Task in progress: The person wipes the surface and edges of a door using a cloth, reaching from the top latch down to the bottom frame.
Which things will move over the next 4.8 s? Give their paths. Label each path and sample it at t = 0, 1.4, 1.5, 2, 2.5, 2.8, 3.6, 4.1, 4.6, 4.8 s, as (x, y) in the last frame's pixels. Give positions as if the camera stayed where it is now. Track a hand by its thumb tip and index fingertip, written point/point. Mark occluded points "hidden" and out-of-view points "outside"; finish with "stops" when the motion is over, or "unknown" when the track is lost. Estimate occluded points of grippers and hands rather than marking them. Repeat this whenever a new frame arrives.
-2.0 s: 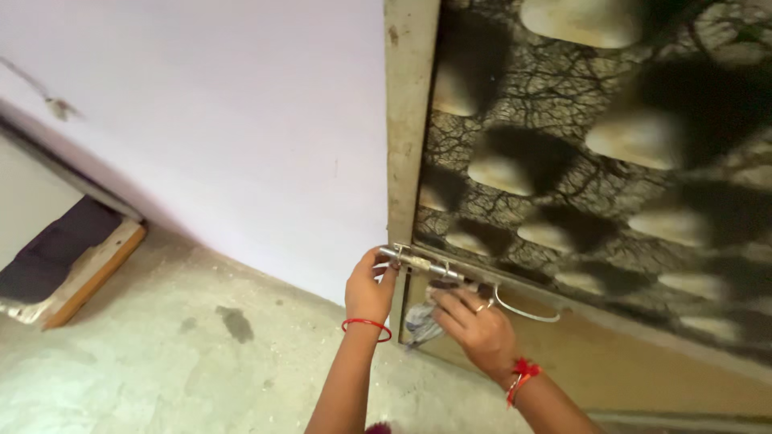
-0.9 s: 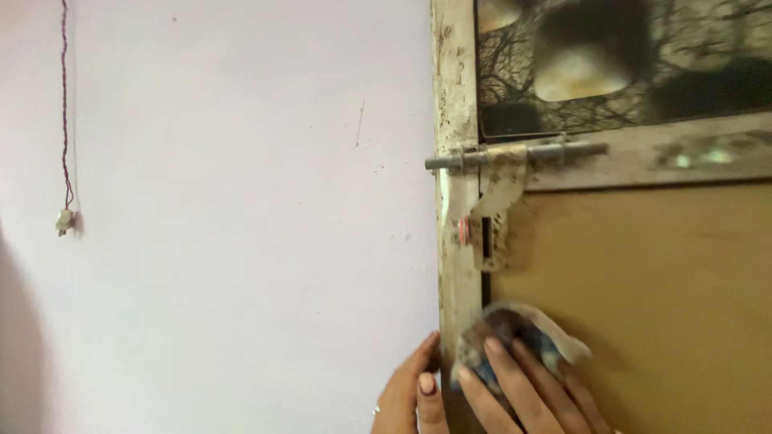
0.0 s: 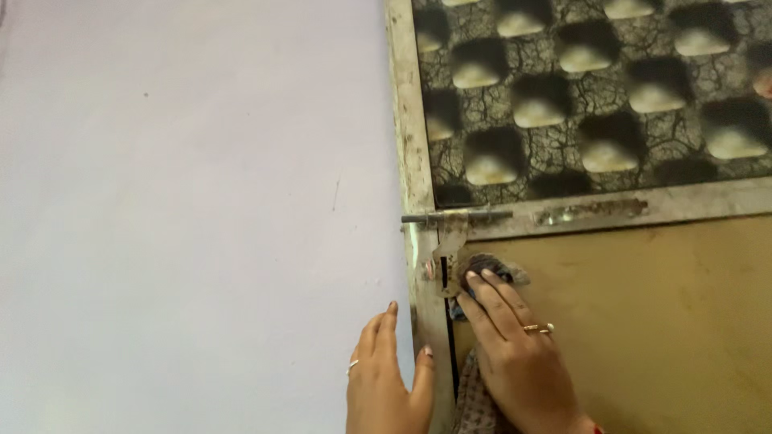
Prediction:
checked cloth with blue stripe: (482, 301) outside hidden hidden outside (610, 400) (538, 325) (534, 352) (530, 354) (533, 341)
left hand: (421, 353)/(386, 304) outside unknown
right hand: (481, 332)/(467, 297) outside outside unknown

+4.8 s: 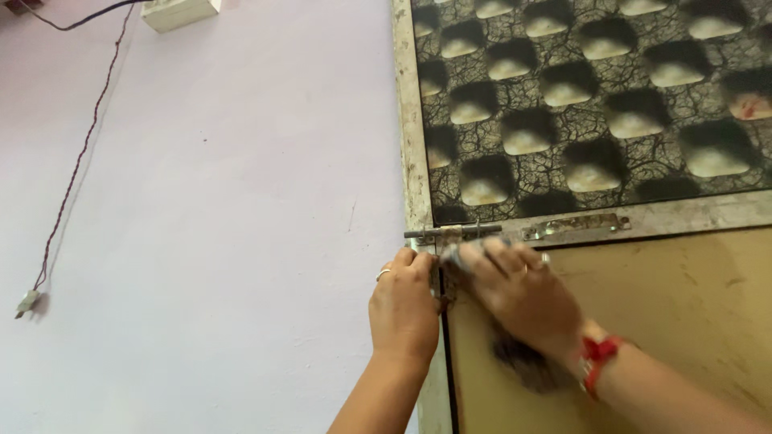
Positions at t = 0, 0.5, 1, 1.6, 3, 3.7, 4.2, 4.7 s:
checked cloth with blue stripe: (509, 344) (502, 347) (507, 334) (445, 360) (516, 369) (516, 357) (494, 376) (515, 381)
left hand: (438, 302)/(435, 264) (439, 301)/(430, 264) (470, 309)/(427, 259) (411, 217)/(416, 219) (426, 268)/(422, 259) (441, 277)/(423, 222) (440, 287)/(426, 221) (436, 292)/(426, 222)
right hand: (481, 288)/(469, 263) (469, 288)/(460, 268) (518, 291)/(501, 256) (435, 279)/(434, 259) (530, 280)/(510, 241) (508, 277)/(501, 257) (494, 306)/(480, 273) (477, 305)/(454, 289)

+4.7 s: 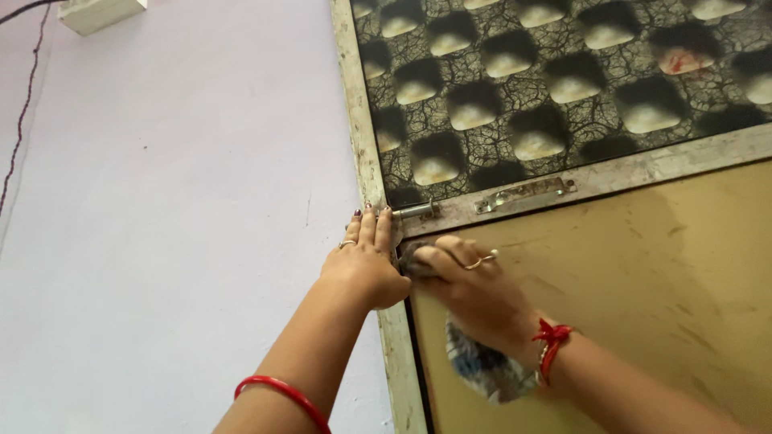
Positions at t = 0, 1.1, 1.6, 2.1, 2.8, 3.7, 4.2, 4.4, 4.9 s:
checked cloth with blue stripe: (476, 356) (489, 363) (509, 344) (553, 327) (588, 318) (674, 301) (711, 298) (667, 313) (712, 284)
left hand: (396, 278)/(381, 209) (406, 265)/(386, 203) (397, 264)/(386, 202) (400, 256)/(388, 201) (385, 255)/(378, 205) (420, 279)/(395, 212) (652, 341)/(598, 244) (646, 340)/(593, 241) (647, 338)/(592, 237)
right hand: (435, 286)/(411, 272) (452, 293)/(429, 283) (492, 271)/(469, 248) (542, 257)/(528, 237) (581, 257)/(568, 228) (684, 246)/(660, 208) (716, 238)/(686, 202) (664, 236)/(645, 203) (734, 225)/(694, 182)

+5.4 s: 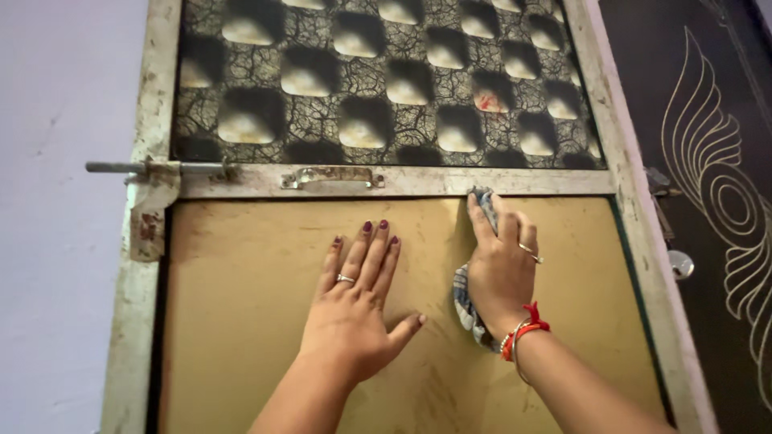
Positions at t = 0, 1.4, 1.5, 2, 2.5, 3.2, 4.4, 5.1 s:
checked cloth with blue stripe: (467, 289) (574, 259) (589, 263) (584, 277) (597, 287) (610, 293) (599, 297) (581, 327)
left hand: (420, 315)/(390, 234) (470, 274)/(454, 224) stops
right hand: (490, 245)/(473, 199) (537, 231)/(541, 200) (550, 226)/(551, 209) (571, 235)/(563, 207) (592, 232)/(583, 204) (609, 231)/(605, 207) (563, 274)/(558, 245) (563, 266)/(557, 238)

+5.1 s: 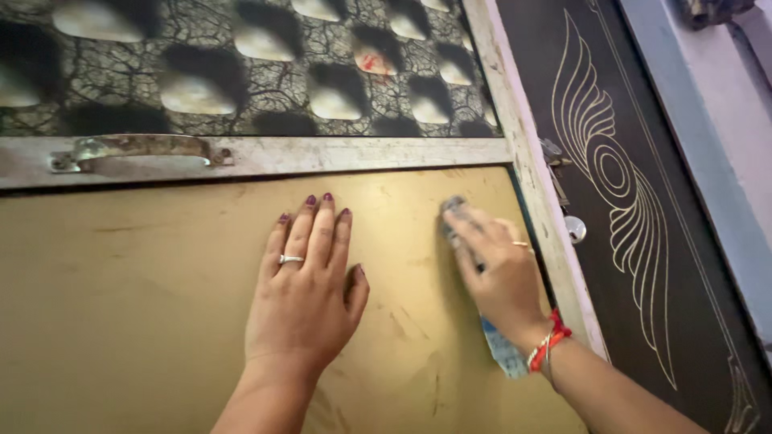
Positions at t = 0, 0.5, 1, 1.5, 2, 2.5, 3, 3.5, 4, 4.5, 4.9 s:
checked cloth with blue stripe: (485, 307) (405, 273) (473, 292) (477, 296) (430, 297) (402, 270) (393, 330) (388, 359) (358, 376) (281, 369) (258, 382)
left hand: (356, 268)/(339, 211) (361, 271)/(342, 213) (356, 269)/(339, 213) (358, 268)/(341, 212) (359, 268)/(342, 211) (364, 272)/(348, 218) (388, 314)/(389, 256) (368, 300)/(373, 270) (374, 291)/(361, 253) (268, 296)/(273, 249) (237, 312)/(261, 257)
right hand: (462, 242)/(455, 212) (394, 281)/(373, 248) (467, 230)/(460, 198) (469, 266)/(446, 231) (414, 304)/(386, 280) (397, 269)/(385, 229) (438, 246)/(435, 216) (425, 255)/(415, 228) (415, 257)/(407, 232) stops

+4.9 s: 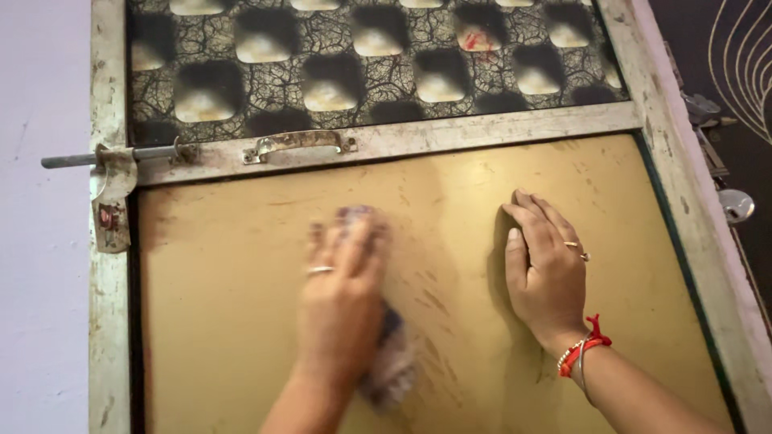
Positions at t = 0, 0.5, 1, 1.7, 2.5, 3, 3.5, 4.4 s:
checked cloth with blue stripe: (380, 325) (411, 339) (298, 333) (217, 369) (94, 370) (65, 359) (70, 332) outside
left hand: (363, 269)/(380, 226) (397, 285)/(415, 248) (277, 264)/(291, 229) (212, 295)/(234, 259) (113, 296)/(176, 246) (73, 317)/(66, 253) (109, 323)/(34, 258) (121, 354)/(124, 305)
right hand: (516, 230)/(509, 206) (517, 230)/(509, 206) (489, 234)/(487, 199) (336, 254)/(329, 213) (340, 255)/(335, 214) (340, 255)/(337, 214) (339, 255)/(337, 215) (194, 377)/(185, 325)

